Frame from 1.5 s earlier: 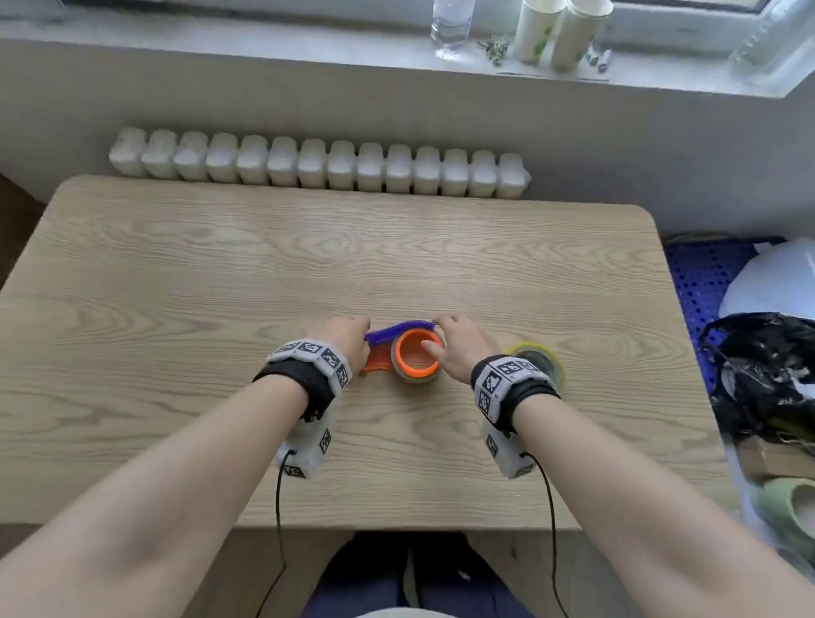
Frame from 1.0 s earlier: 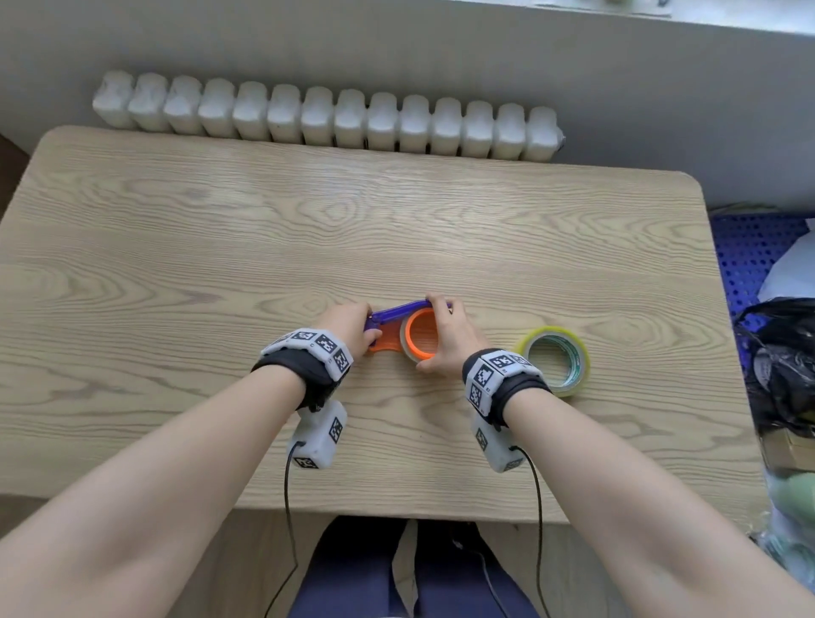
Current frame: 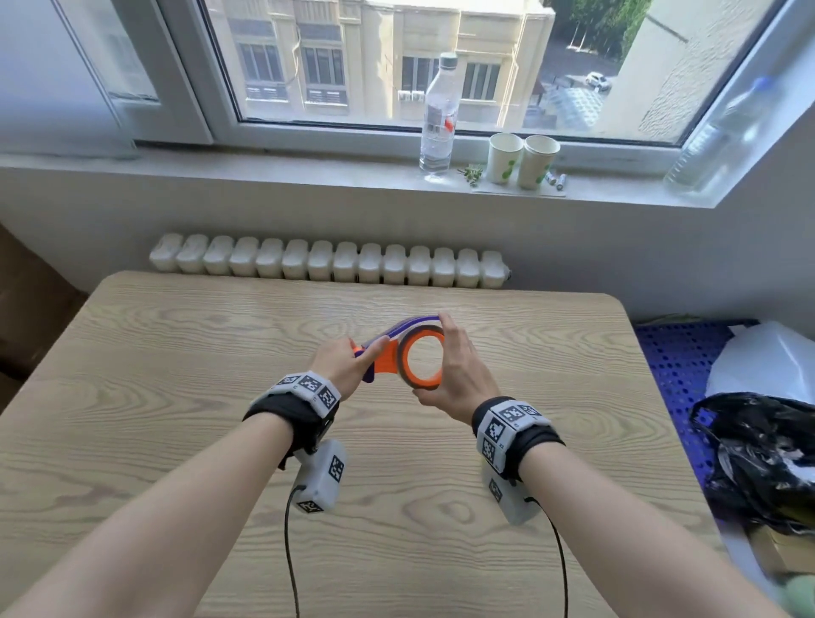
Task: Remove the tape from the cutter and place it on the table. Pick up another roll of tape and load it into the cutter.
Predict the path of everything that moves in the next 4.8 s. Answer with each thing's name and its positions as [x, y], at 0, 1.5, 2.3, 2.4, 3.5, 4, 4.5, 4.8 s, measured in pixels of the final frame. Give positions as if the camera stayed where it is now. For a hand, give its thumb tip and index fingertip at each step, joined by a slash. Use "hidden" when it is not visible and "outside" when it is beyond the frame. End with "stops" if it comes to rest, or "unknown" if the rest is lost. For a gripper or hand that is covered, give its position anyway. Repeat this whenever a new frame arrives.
orange and blue tape cutter: [397, 352] [369, 395] [428, 421] [426, 420] [418, 344] [415, 343] stops
thin, nearly empty tape roll: [424, 356] [418, 460] stops
yellow tape roll: [515, 449] [515, 449] [514, 451] [513, 450] [454, 346] [445, 348] [439, 347] [439, 351]
left hand: [383, 336]/[365, 377] [346, 376]/[336, 411] [415, 401]/[395, 426] [413, 400]/[392, 427] [403, 325]/[386, 358] [397, 322]/[400, 316] [395, 322]/[405, 317] [399, 321]/[407, 321]
right hand: [418, 392]/[442, 313] [415, 490]/[423, 420] [496, 478]/[528, 421] [495, 476]/[528, 421] [436, 376]/[470, 312] [433, 386]/[458, 313] [430, 386]/[450, 290] [431, 389]/[439, 300]

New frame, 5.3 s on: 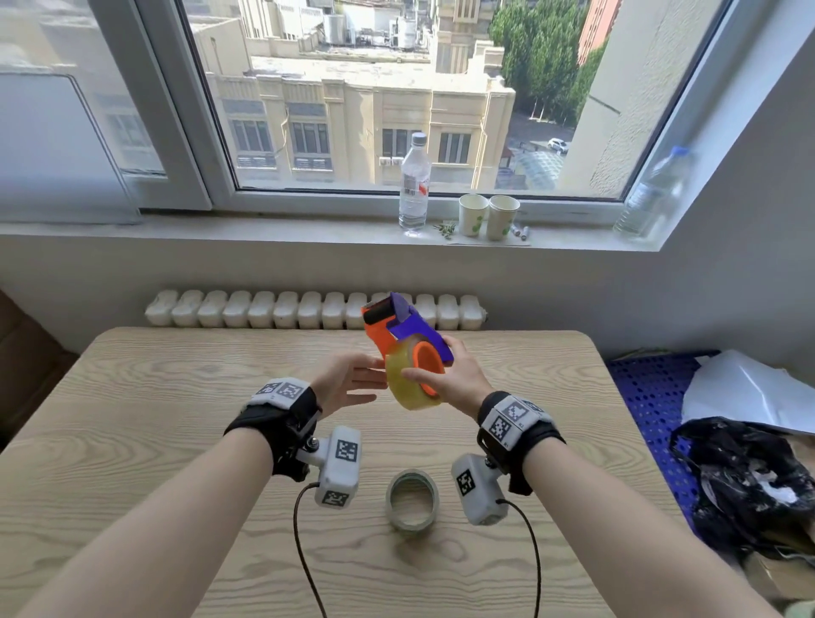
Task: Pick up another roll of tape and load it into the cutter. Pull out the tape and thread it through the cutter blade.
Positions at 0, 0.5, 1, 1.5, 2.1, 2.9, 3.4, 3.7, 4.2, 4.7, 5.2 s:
orange and blue tape cutter: [405, 342] [401, 332] [407, 330] [402, 342] [402, 350] [404, 392] [401, 403] [393, 411] [393, 400] [394, 410] [404, 403]
yellow tape roll: [414, 372] [407, 367] [408, 365] [400, 376] [390, 391] [390, 405] [384, 405] [369, 414] [369, 405] [368, 415] [378, 410]
left hand: [374, 361]/[391, 366] [412, 381]/[424, 357] [414, 377]/[419, 357] [410, 378]/[415, 363] [406, 384]/[412, 372] [410, 415]/[411, 410] [410, 396]/[402, 406] [402, 407]/[389, 413] [408, 401]/[390, 409] [401, 417]/[387, 421] [413, 401]/[401, 410]
right hand: [401, 372]/[431, 337] [412, 348]/[402, 362] [417, 339]/[430, 328] [414, 362]/[405, 345] [409, 389]/[399, 370] [409, 366]/[408, 368] [415, 372]/[413, 370] [410, 362]/[409, 361] [420, 360]/[425, 363] [435, 360]/[439, 365] [446, 356]/[451, 361]

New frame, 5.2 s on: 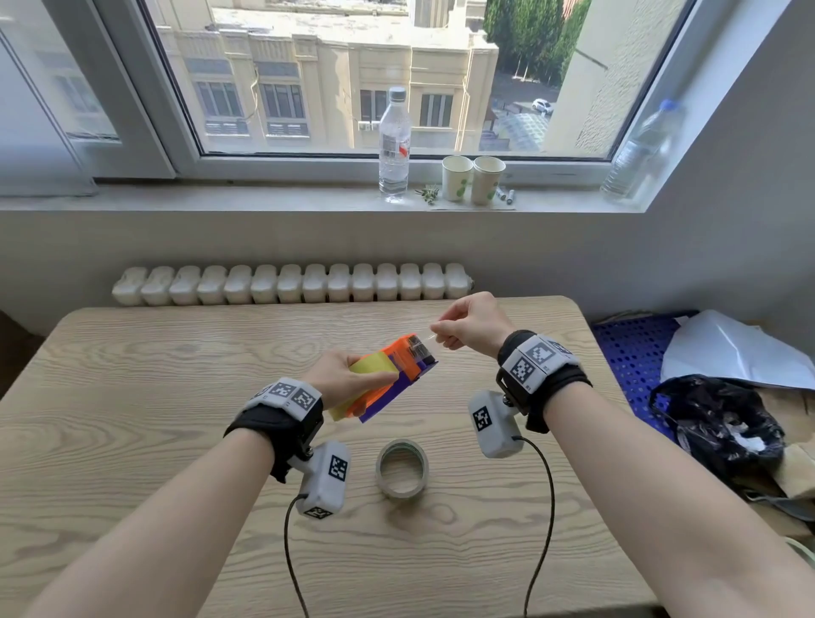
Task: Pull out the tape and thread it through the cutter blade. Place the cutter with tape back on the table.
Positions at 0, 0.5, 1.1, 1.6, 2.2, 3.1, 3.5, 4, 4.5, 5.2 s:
orange and blue tape cutter: [390, 376] [405, 368] [399, 370] [394, 369] [388, 383] [393, 398] [378, 383] [385, 355] [400, 354] [402, 383]
yellow tape roll: [363, 385] [370, 381] [365, 384] [359, 382] [353, 390] [356, 403] [344, 391] [356, 351] [373, 348] [376, 355]
left hand: [400, 374]/[387, 383] [400, 381]/[394, 383] [395, 380]/[390, 379] [388, 373]/[375, 373] [382, 374]/[362, 380] [371, 360]/[364, 376] [347, 334]/[351, 354] [398, 391]/[366, 370] [398, 395]/[378, 380] [369, 386]/[375, 375]
right hand: [432, 326]/[438, 332] [433, 327]/[441, 331] [426, 329]/[435, 332] [426, 336]/[428, 315] [425, 391]/[414, 344] [419, 396]/[414, 355] [403, 369]/[401, 352] [400, 330]/[408, 330] [412, 328]/[418, 336] [416, 370]/[427, 378]

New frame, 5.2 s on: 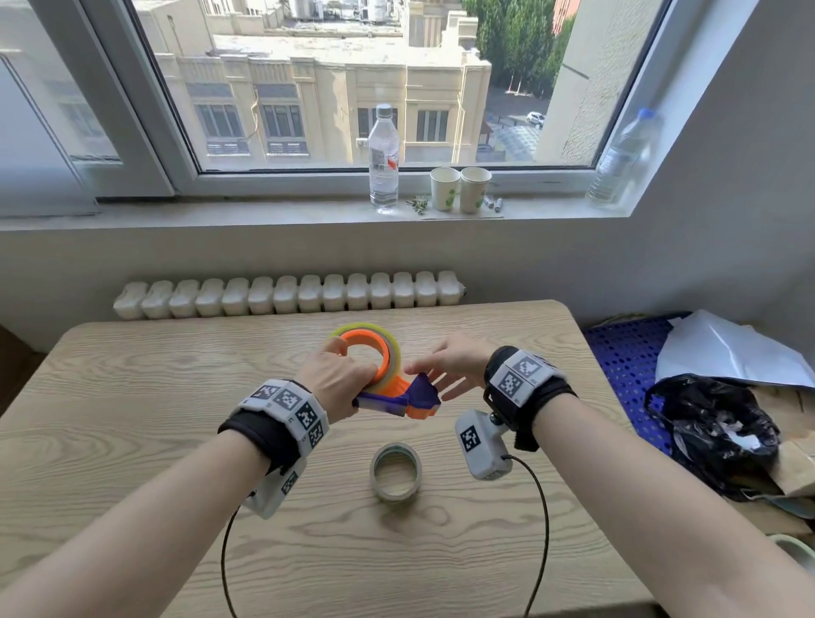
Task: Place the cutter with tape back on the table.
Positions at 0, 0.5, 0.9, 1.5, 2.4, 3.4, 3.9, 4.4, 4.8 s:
orange and blue tape cutter: [390, 384] [383, 402] [370, 380] [361, 375] [359, 390] [354, 397] [355, 391] [359, 391] [361, 386]
yellow tape roll: [364, 357] [361, 377] hidden hidden hidden hidden hidden hidden hidden
left hand: [358, 387]/[364, 377] [359, 439]/[355, 408] [354, 432]/[348, 410] [355, 424]/[350, 398] [371, 406]/[351, 412] [369, 390]/[344, 413] [371, 380]/[345, 409] [372, 378]/[350, 408] [379, 375]/[355, 402]
right hand: [403, 370]/[414, 379] [403, 372]/[402, 371] [404, 326]/[394, 342] [400, 329]/[398, 335] [414, 353]/[413, 357] [424, 353]/[439, 331] [411, 344]/[427, 326] [419, 343]/[437, 324] [414, 344]/[425, 324]

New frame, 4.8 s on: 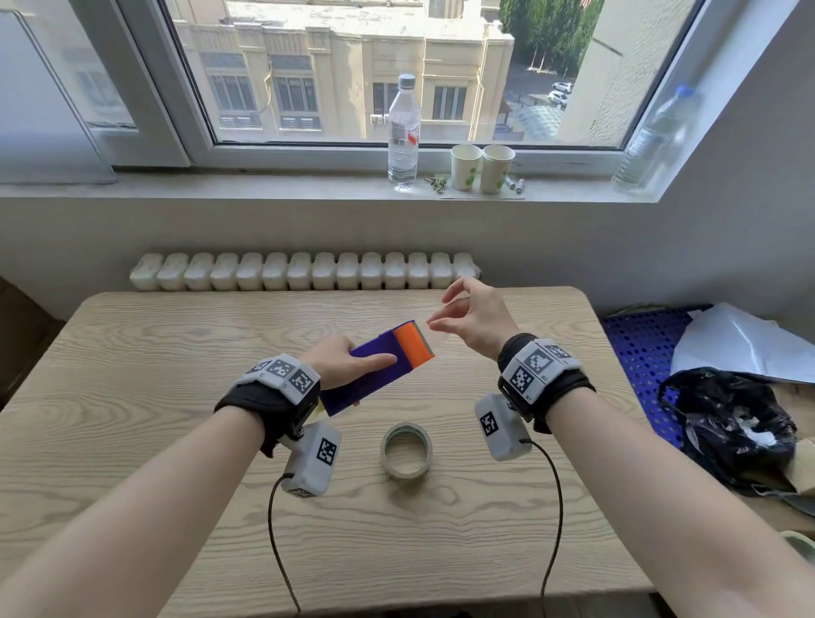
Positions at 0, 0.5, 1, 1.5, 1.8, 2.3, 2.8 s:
orange and blue tape cutter: [377, 366] [375, 364] [365, 353] [365, 368] [359, 387] [342, 411] [349, 414]
yellow tape roll: hidden hidden hidden hidden [340, 380] [314, 410] [323, 414]
left hand: [396, 355]/[370, 381] [381, 358]/[359, 375] [375, 343]/[352, 364] [365, 373]/[357, 387] [357, 398]/[341, 407] [343, 425]/[327, 422] [353, 434]/[334, 431]
right hand: [432, 326]/[444, 306] [424, 328]/[440, 315] [403, 334]/[420, 319] [417, 326]/[421, 319] [417, 344]/[415, 345] [431, 406]/[429, 407] [437, 416]/[434, 419]

